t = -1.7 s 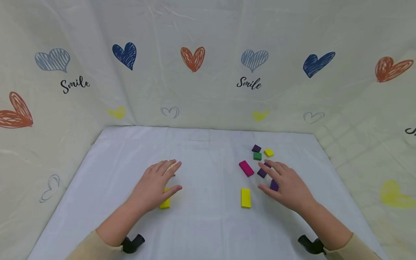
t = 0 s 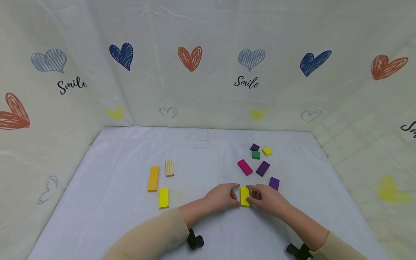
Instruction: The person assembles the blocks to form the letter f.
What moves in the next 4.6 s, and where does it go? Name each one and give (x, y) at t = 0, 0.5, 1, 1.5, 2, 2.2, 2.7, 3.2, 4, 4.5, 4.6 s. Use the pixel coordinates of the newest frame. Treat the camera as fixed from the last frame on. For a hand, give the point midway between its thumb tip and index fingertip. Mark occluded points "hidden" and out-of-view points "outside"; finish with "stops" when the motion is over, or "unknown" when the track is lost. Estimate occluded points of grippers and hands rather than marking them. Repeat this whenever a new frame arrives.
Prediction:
yellow rectangular block: (245, 196) (245, 196) (244, 195) (239, 192) (227, 189) (221, 189) (211, 190) stops
left hand: (246, 196) (250, 197) (248, 196) (245, 192) (233, 189) (227, 189) (216, 190) (214, 193) (214, 193) (212, 191) (211, 191)
right hand: (252, 196) (252, 196) (252, 193) (247, 188) (235, 185) (229, 185) (218, 187) (217, 189) stops

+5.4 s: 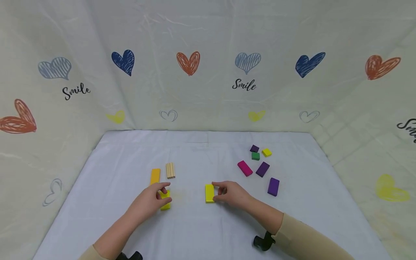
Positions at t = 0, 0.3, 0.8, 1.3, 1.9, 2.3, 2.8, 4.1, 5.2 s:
yellow rectangular block: (166, 200) (166, 200) (166, 200) (166, 200) (167, 199) (169, 195) (181, 183) (208, 175) (209, 177)
left hand: (176, 194) (169, 197) (171, 200) (172, 201) (172, 198) (174, 192) (187, 180) (214, 171) (214, 175)

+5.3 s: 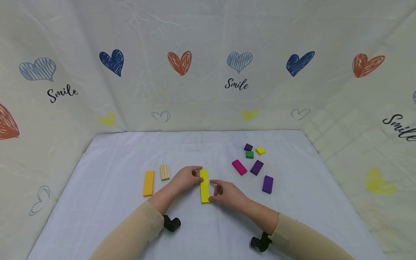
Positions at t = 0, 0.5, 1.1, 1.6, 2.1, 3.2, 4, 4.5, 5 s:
yellow rectangular block: (205, 194) (205, 194) (205, 194) (206, 197) (205, 200) stops
left hand: (208, 175) (207, 177) (208, 178) (208, 180) (208, 183) (201, 180) (160, 174) (155, 177) (156, 179)

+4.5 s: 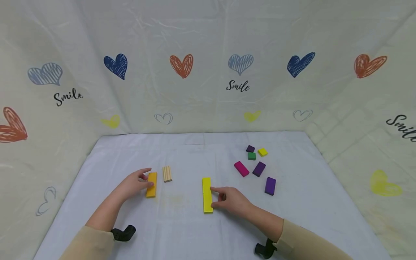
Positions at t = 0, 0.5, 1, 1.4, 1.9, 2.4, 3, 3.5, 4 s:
long orange block: (151, 185) (152, 185) (153, 185) (153, 185) (151, 182) (159, 173) (189, 163) (202, 162) (204, 165)
left hand: (157, 178) (159, 180) (160, 180) (158, 178) (154, 175) (163, 164) (192, 155) (206, 154) (209, 157)

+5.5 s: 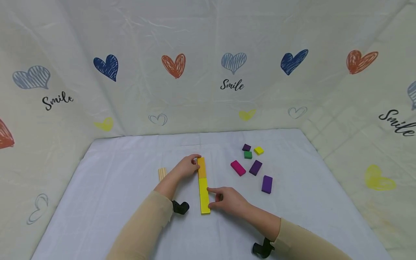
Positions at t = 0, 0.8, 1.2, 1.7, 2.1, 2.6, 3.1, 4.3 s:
left hand: (206, 162) (206, 163) (206, 163) (206, 162) (206, 162) (205, 161) (191, 160) (168, 176)
right hand: (212, 199) (213, 199) (214, 191) (210, 185) stops

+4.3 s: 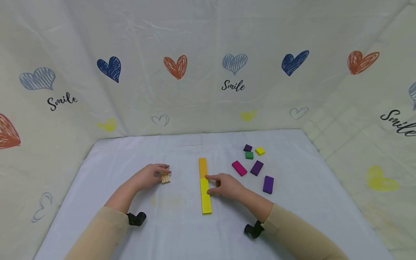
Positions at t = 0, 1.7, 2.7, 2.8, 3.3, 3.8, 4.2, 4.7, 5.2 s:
striped natural wood block: (165, 176) (175, 173) (188, 163) (188, 163) (190, 162) stops
left hand: (170, 176) (182, 173) (196, 163) (197, 163) (198, 163) stops

